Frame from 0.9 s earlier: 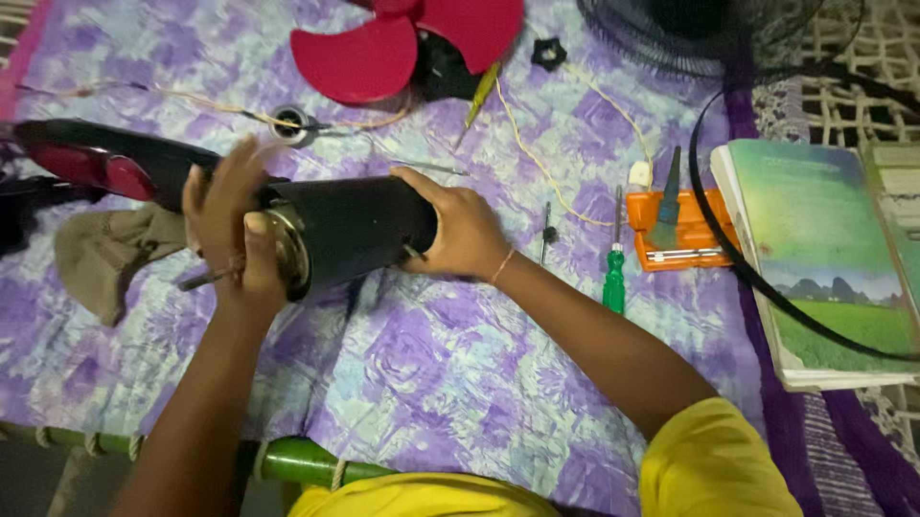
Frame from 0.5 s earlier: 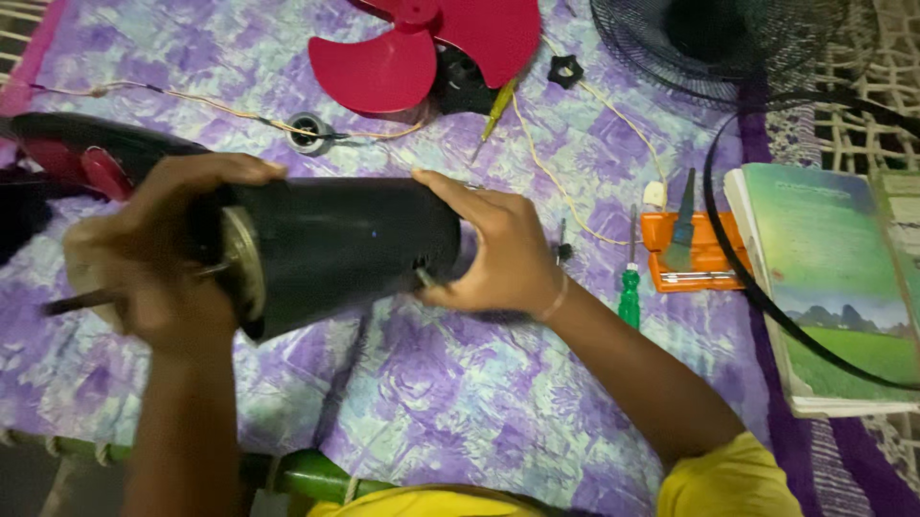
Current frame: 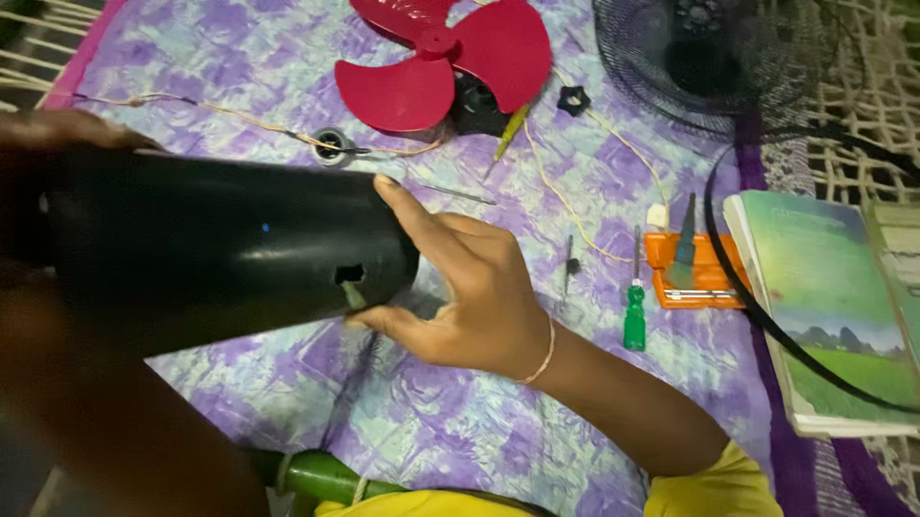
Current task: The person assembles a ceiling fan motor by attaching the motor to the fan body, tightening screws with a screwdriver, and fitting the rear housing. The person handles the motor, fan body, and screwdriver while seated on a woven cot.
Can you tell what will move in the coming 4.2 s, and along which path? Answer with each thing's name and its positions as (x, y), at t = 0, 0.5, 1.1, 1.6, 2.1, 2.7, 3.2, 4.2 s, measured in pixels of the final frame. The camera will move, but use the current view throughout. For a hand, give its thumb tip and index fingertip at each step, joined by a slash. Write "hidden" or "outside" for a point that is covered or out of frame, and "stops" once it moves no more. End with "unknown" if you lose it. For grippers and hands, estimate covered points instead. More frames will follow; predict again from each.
black cylindrical motor housing: (230, 247) (143, 265) (131, 283) (200, 274) (236, 265) (268, 244) stops
metal fan motor with shaft: hidden hidden hidden (55, 311) (99, 265) (157, 248) (156, 245) (174, 235)
left hand: (206, 273)/(92, 155) (77, 253)/outside (30, 261)/outside outside/(75, 255) outside/(157, 206) outside/(175, 206) (10, 176)/(138, 202) (32, 161)/(165, 206)
right hand: (350, 332)/(384, 177) (283, 348)/(290, 193) (293, 354)/(275, 235) (308, 349)/(302, 218) (309, 338)/(321, 207) (327, 313)/(340, 191) (358, 291)/(341, 205) (360, 292)/(340, 208)

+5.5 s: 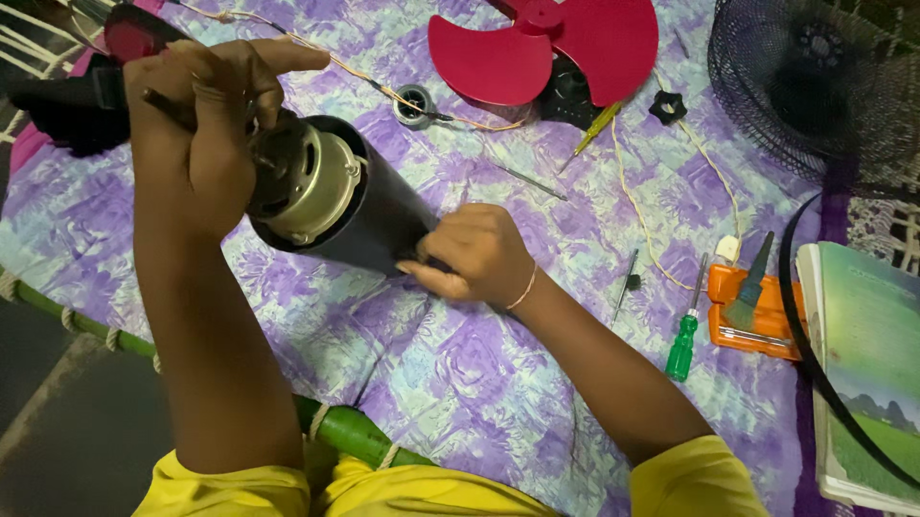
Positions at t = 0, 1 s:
left hand: (206, 48)/(261, 135) (246, 64)/(276, 155)
right hand: (402, 275)/(433, 257) (425, 284)/(442, 275)

